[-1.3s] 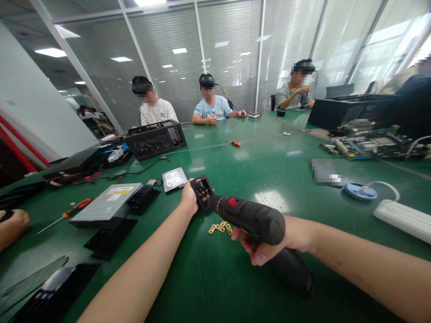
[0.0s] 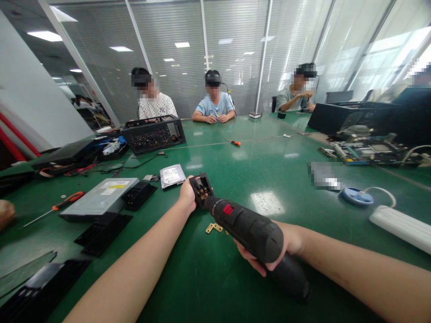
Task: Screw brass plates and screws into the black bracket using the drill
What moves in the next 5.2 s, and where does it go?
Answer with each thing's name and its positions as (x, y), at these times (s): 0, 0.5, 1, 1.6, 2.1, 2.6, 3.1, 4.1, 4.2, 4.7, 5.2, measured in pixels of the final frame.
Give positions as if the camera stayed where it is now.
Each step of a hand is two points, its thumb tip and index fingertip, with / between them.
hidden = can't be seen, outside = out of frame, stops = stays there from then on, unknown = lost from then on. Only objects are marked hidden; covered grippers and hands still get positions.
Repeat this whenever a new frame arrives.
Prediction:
black and red cordless drill: (255, 235) (262, 220) (266, 220) (265, 219) (266, 219) (267, 218) (266, 220) stops
right hand: (270, 271)/(249, 254) (279, 261)/(247, 249) (280, 261)/(249, 249) (280, 262)/(250, 249) (280, 259)/(249, 248) (282, 259)/(250, 249) (281, 261)/(249, 250) stops

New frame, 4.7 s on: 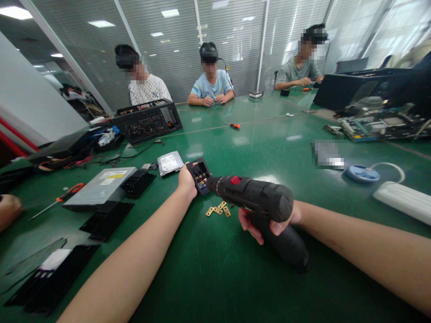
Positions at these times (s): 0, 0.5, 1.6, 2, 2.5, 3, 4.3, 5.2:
black and red cordless drill: (263, 202) (263, 203) (262, 201) (264, 195) (261, 185) (263, 190) (259, 196) (258, 199)
right hand: (279, 241)/(247, 231) (279, 242)/(248, 231) (277, 241)/(243, 230) (271, 234)/(233, 210) (244, 198)/(235, 190) (250, 214)/(234, 191) (253, 219)/(244, 209) (254, 219)/(241, 210)

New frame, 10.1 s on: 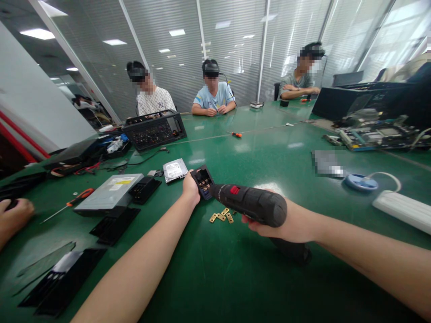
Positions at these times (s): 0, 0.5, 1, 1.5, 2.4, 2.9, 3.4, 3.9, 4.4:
right hand: (255, 228)/(243, 216) (255, 228)/(242, 214) (255, 228)/(243, 215) (256, 226)/(251, 221) (255, 228)/(243, 215) stops

